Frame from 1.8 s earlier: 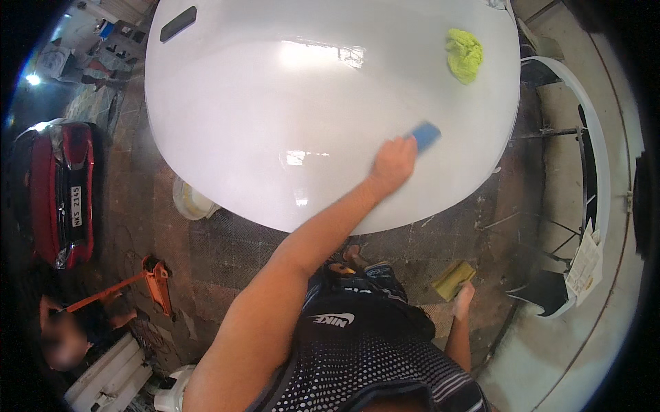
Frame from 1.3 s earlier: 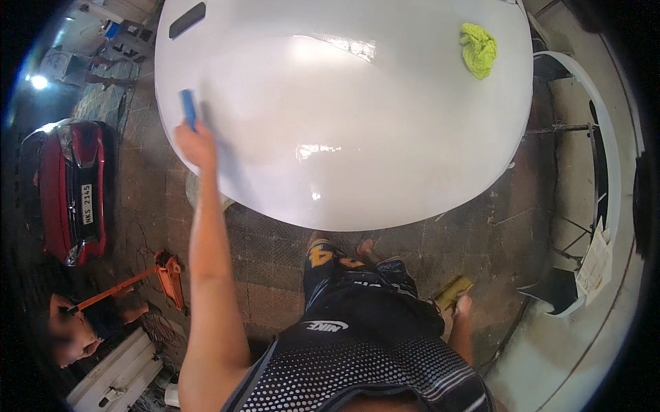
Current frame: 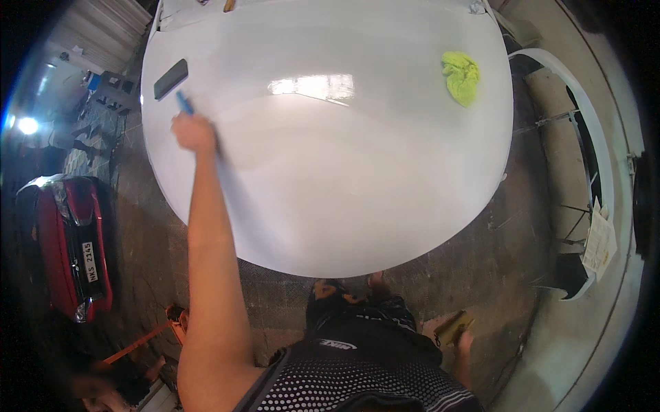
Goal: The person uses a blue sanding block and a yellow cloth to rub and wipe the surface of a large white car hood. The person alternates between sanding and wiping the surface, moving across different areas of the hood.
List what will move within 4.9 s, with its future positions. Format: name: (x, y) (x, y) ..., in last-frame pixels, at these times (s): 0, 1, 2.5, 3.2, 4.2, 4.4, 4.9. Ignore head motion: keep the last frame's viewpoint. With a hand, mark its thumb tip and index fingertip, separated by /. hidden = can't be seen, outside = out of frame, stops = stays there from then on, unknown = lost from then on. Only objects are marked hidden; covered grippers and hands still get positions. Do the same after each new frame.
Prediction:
blue sanding block: (186, 105) (233, 39) (409, 241) (262, 317) (202, 313) (200, 300) (299, 330)
brown sandpaper sheet: (454, 329) (429, 352) (427, 249) (277, 312) (186, 306) (208, 296) (294, 315)
left hand: (193, 115)/(187, 117) (235, 53)/(228, 49) (406, 257)/(397, 248) (278, 329)/(256, 319) (194, 312)/(189, 296) (196, 307)/(185, 295) (108, 153)/(89, 135)
right hand: (460, 327)/(459, 328) (437, 351)/(432, 353) (432, 250)/(430, 239) (273, 317)/(266, 312) (200, 317)/(199, 306) (197, 301)/(200, 286) (298, 334)/(310, 322)

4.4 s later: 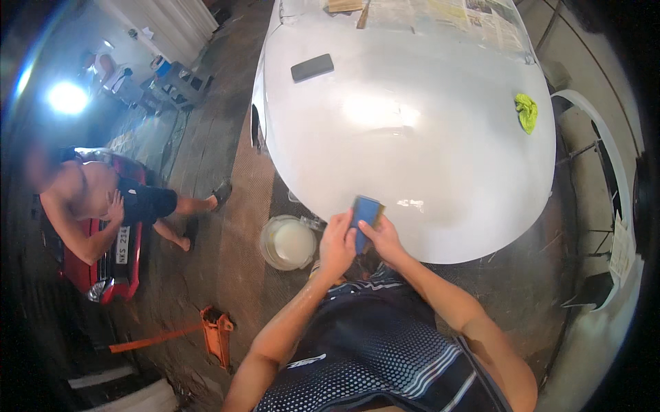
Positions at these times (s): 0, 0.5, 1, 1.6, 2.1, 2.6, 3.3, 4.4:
blue sanding block: (363, 221) (442, 277) (421, 371) (425, 354) (434, 350) (435, 324) (431, 338) (434, 364)
brown sandpaper sheet: (378, 214) (437, 261) (422, 360) (428, 341) (437, 338) (437, 311) (430, 327) (435, 354)
dark gray rectangular pad: (311, 68) (314, 62) (292, 53) (287, 33) (339, 106) (411, 229) (418, 216) (312, 185)
left hand: (354, 230)/(351, 210) (301, 69)/(287, 46) (286, 55)/(282, 56) (286, 37)/(279, 36) (319, 103)/(319, 93) (389, 224)/(398, 216) (406, 226)/(412, 219) (319, 197)/(311, 187)
right hand: (361, 221)/(360, 212) (446, 275)/(450, 270) (427, 367)/(430, 366) (432, 351)/(434, 350) (441, 348)/(443, 348) (442, 323)/(444, 322) (436, 335)/(438, 335) (440, 362)/(441, 361)

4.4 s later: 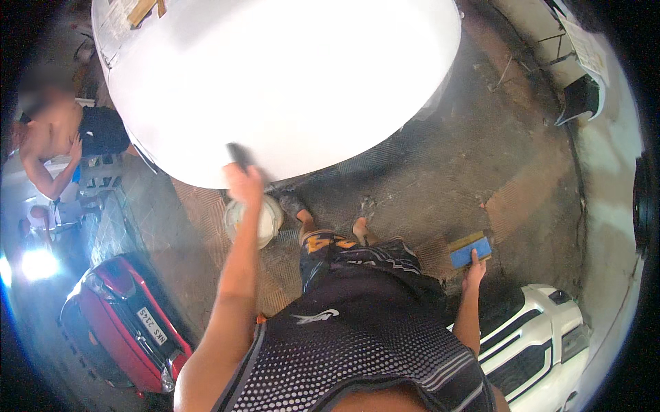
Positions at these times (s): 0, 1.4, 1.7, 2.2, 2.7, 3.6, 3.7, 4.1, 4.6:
blue sanding block: (470, 252) (449, 253) (429, 269) (351, 140) (349, 79) (299, 139) (273, 180) (288, 224) (273, 192)
brown sandpaper sheet: (466, 242) (448, 239) (430, 256) (342, 127) (364, 72) hidden hidden hidden hidden
dark gray rectangular pad: (239, 158) (403, 124) (329, 15) (302, 7) stops
yellow cloth: outside outside outside outside outside outside outside outside (243, 163)
left hand: (247, 165)/(233, 162) (394, 137)/(401, 127) (338, 20)/(324, 12) (336, 123)/(342, 115) (344, 101)/(325, 66) (311, 153)/(284, 128) (291, 193)/(267, 172) (271, 226)/(275, 216) (257, 194)/(269, 181)
right hand: (474, 249)/(476, 246) (454, 253)/(458, 251) (434, 268)/(440, 264) (349, 138)/(361, 121) (341, 81)/(340, 79) (329, 52)/(322, 46) outside outside (281, 163)/(272, 154)

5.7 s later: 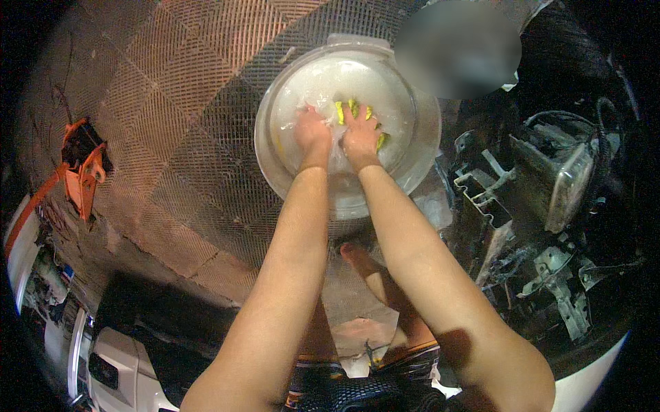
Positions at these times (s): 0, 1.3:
left hand: (324, 117)/(310, 106) (619, 242)/(609, 199)

